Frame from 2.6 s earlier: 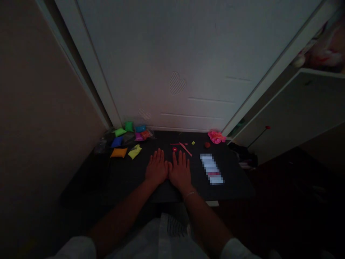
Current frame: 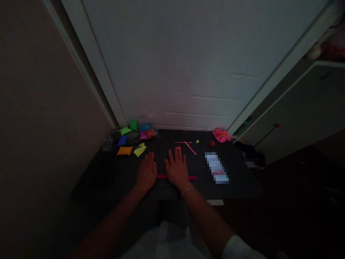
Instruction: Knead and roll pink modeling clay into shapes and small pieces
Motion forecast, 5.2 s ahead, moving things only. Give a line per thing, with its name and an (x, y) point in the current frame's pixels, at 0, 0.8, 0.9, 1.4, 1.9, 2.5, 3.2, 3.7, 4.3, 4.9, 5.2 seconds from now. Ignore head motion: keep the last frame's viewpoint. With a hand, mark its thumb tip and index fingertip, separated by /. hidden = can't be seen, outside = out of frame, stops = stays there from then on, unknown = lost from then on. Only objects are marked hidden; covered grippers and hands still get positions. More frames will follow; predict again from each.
pink modeling clay rope: (170, 177) (171, 176) (169, 175) (172, 172) (173, 175) (173, 172) (173, 170) stops
left hand: (155, 164)/(154, 155) (161, 162)/(158, 152) (161, 159)/(157, 150) (165, 164)/(162, 154) (164, 165)/(161, 155) (165, 188)/(165, 172) (166, 178)/(165, 165) (154, 174)/(154, 160) (157, 177)/(160, 166) (158, 176)/(160, 167) (156, 179)/(159, 170)
right hand: (165, 162)/(169, 152) (168, 162)/(171, 152) (175, 158)/(178, 148) (177, 168)/(181, 157) (179, 173)/(182, 162) (173, 186)/(176, 171) (169, 182)/(174, 168) (174, 176)/(180, 163) (164, 183)/(170, 167) (180, 174)/(186, 162) (181, 177)/(187, 164)

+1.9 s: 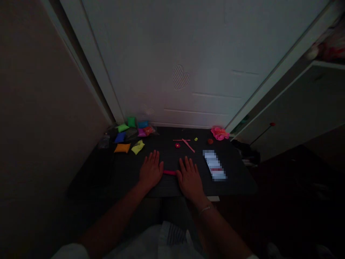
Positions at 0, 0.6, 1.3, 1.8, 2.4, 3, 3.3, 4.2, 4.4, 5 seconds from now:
pink modeling clay rope: (171, 173) (171, 170) (171, 168) (170, 167) (170, 166) (170, 166) (170, 166) (171, 167) (171, 178) (171, 169)
left hand: (162, 162)/(159, 152) (163, 185)/(163, 169) (164, 175)/(163, 162) (152, 171)/(152, 158) (155, 174)/(158, 163) (156, 173)/(158, 164) (154, 176)/(157, 167) (167, 159)/(162, 150) (163, 172)/(161, 160) (159, 165)/(156, 154)
right hand: (177, 170)/(180, 159) (172, 183)/(174, 168) (168, 179)/(172, 165) (172, 173)/(178, 160) (162, 180)/(168, 165) (178, 171)/(185, 159) (179, 174)/(185, 161) (177, 163)/(182, 153) (178, 175)/(182, 162) (184, 166)/(188, 157)

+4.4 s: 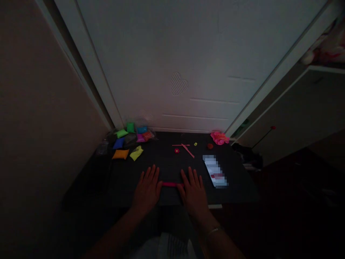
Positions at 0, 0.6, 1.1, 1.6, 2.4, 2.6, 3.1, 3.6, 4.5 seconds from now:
pink modeling clay rope: (170, 184) (170, 175) (170, 176) (170, 176) (171, 177) (170, 182) (170, 174) (169, 173) (166, 182)
left hand: (163, 178)/(160, 165) (158, 170)/(155, 159) (154, 169)/(151, 159) (167, 163)/(164, 153) (167, 172)/(165, 159) (167, 173)/(162, 160) (156, 166)/(155, 156) (153, 166)/(149, 158) (145, 172)/(142, 163)
right hand: (178, 181)/(182, 167) (184, 172)/(188, 162) (187, 172)/(191, 162) (175, 164)/(178, 153) (172, 173)/(175, 162) (170, 175)/(174, 163) (185, 166)/(189, 156) (186, 169)/(189, 159) (188, 175)/(192, 164)

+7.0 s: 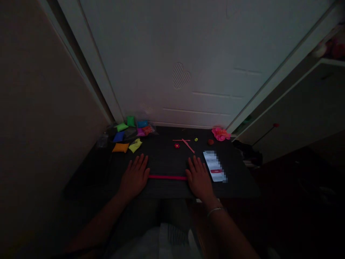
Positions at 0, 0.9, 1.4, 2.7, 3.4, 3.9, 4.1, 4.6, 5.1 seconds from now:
pink modeling clay rope: (167, 177) (167, 177) (167, 174) (167, 152) stops
left hand: (148, 174)/(148, 161) (146, 178)/(147, 163) (143, 173)/(144, 171) (141, 166)/(152, 167) (157, 166)/(154, 165) (160, 164)/(155, 164) (161, 163)/(155, 163) (155, 167)/(155, 164) (160, 163)/(157, 166)
right hand: (188, 175)/(189, 163) (193, 175)/(194, 164) (192, 174)/(191, 173) (196, 172)/(185, 169) (181, 172)/(183, 168) (176, 166)/(179, 167) (175, 165)/(179, 166) (178, 168)/(180, 165) (175, 166)/(178, 167)

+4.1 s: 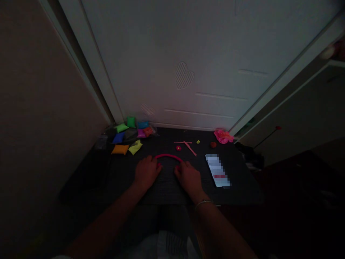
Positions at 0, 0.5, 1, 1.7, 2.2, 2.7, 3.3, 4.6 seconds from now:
left hand: (162, 166)/(156, 164) (155, 169)/(155, 166) (161, 166)/(157, 168) (155, 171)/(161, 160) (161, 171)/(164, 163) (167, 170)/(162, 160) (165, 168)/(166, 161) (165, 165)/(167, 158)
right hand: (177, 167)/(180, 168) (180, 171)/(182, 167) (176, 168)/(180, 169) (182, 171)/(178, 163) (178, 174)/(173, 164) (172, 173)/(174, 162) (171, 169)/(173, 167) (172, 165)/(172, 162)

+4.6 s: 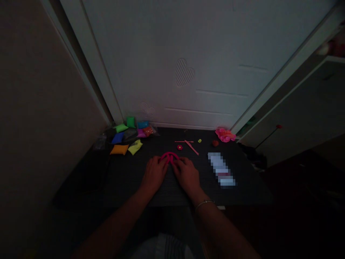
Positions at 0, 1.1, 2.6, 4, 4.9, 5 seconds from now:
left hand: (167, 165)/(168, 158) (167, 162)/(168, 156) (162, 155)/(163, 153) (168, 155)/(169, 149) stops
right hand: (174, 165)/(173, 162) (172, 162)/(171, 158) (177, 159)/(176, 156) (169, 162)/(169, 156) (171, 160)/(168, 152) (171, 160)/(169, 153)

